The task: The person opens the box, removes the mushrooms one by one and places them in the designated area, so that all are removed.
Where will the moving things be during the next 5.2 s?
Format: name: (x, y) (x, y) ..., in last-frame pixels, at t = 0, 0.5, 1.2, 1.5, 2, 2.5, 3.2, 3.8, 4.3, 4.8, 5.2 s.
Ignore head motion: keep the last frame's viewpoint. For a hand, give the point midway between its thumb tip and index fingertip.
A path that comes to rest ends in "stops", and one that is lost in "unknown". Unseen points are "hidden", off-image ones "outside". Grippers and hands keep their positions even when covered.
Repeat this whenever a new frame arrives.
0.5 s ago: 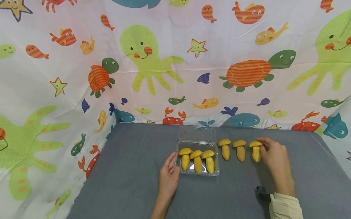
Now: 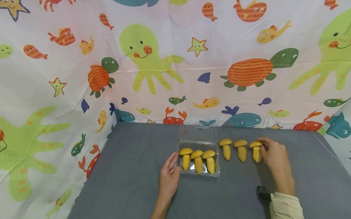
yellow toy mushroom: (186, 158) (186, 158) (186, 158) (186, 158) (186, 158) (186, 158) (186, 158) (185, 159) (186, 157) (189, 153) (195, 149)
right hand: (260, 142) (259, 143) (260, 140) (241, 136) (213, 142) (194, 150) (189, 152) (188, 151) (187, 150) (191, 146) (196, 143)

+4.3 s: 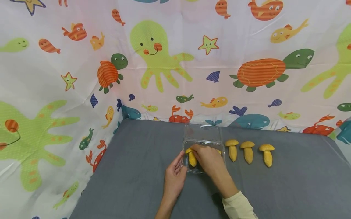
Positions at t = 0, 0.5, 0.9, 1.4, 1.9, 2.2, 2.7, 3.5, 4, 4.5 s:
yellow toy mushroom: (192, 156) (195, 152) (201, 149) (212, 145) (223, 145) (227, 145) (234, 149) (238, 158) (239, 163) (238, 167)
right hand: (193, 149) (197, 146) (203, 142) (214, 139) (225, 138) (230, 138) (238, 142) (240, 150) (240, 155) (239, 159)

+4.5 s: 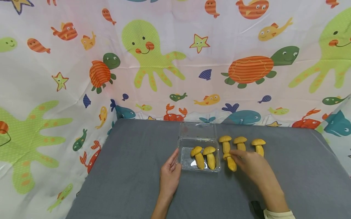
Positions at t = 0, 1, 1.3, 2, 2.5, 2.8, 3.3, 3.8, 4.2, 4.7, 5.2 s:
yellow toy mushroom: (231, 162) (230, 169) (229, 171) (225, 173) stops
right hand: (232, 155) (231, 159) (230, 161) (230, 161) (229, 153) (225, 148) (219, 143) (213, 144) (205, 146) (199, 150) (198, 151)

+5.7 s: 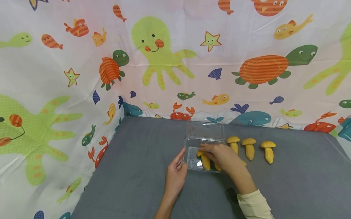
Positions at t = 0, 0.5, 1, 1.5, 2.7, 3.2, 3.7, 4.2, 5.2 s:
yellow toy mushroom: (205, 159) (203, 159) (202, 157) (205, 156) (219, 152) (224, 152) (233, 154) (244, 155) (257, 164)
right hand: (203, 152) (202, 152) (204, 148) (206, 146) (220, 141) (226, 142) (235, 143) (246, 144) (259, 151)

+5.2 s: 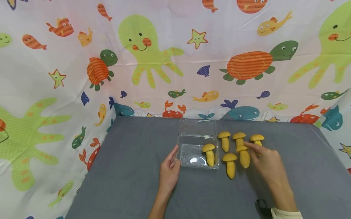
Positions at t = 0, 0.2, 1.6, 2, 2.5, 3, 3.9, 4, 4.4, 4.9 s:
yellow toy mushroom: (244, 156) (245, 158) (247, 164) (249, 168) (247, 166) stops
right hand: (248, 145) (249, 147) (249, 154) (250, 155) (251, 151) (236, 143) (209, 148) stops

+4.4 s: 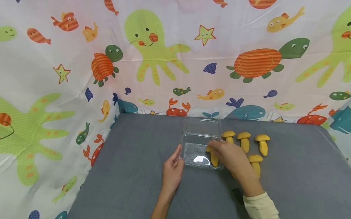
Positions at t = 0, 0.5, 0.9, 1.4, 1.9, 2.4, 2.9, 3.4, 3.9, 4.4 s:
yellow toy mushroom: (213, 156) (213, 155) (213, 154) (212, 152) (219, 148) (227, 147) (238, 148) (250, 151) (262, 156) (272, 160)
right hand: (211, 149) (211, 148) (211, 148) (211, 145) (219, 141) (226, 139) (237, 140) (251, 142) (263, 148) (272, 152)

